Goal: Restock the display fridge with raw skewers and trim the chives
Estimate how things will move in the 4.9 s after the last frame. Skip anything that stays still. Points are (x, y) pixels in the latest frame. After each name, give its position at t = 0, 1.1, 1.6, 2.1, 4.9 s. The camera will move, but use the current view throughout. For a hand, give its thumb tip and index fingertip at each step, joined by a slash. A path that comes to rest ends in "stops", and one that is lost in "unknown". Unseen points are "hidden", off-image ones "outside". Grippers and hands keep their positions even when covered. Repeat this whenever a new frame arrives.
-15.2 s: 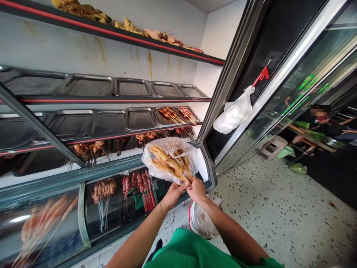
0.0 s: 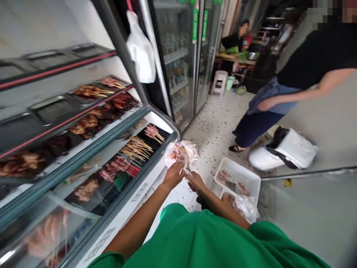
bagged bunch of red meat skewers: (178, 156) (120, 195) outside outside outside
left hand: (184, 171)/(187, 167) (140, 198)/(140, 184) outside outside/(72, 264) outside
right hand: (186, 174)/(188, 177) (152, 202)/(154, 194) (119, 259)/(120, 247) outside/(106, 261) outside/(124, 249)

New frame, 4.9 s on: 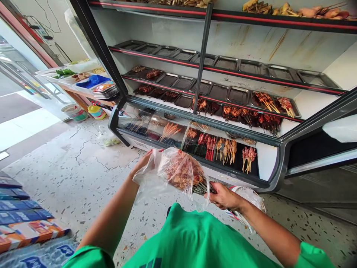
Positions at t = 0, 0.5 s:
left hand: (157, 149)/(162, 152) (163, 156)/(167, 154)

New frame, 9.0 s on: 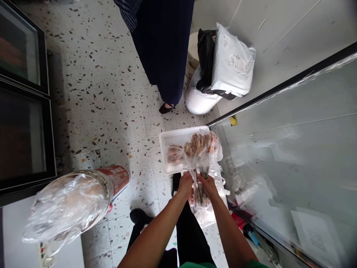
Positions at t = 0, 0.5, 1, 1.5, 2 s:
bagged bunch of pale meat skewers: (201, 149) (194, 195) hidden hidden hidden
left hand: (199, 174)/(198, 174) (172, 224)/(173, 217) unknown
right hand: (197, 174)/(199, 177) (192, 222)/(195, 226) unknown

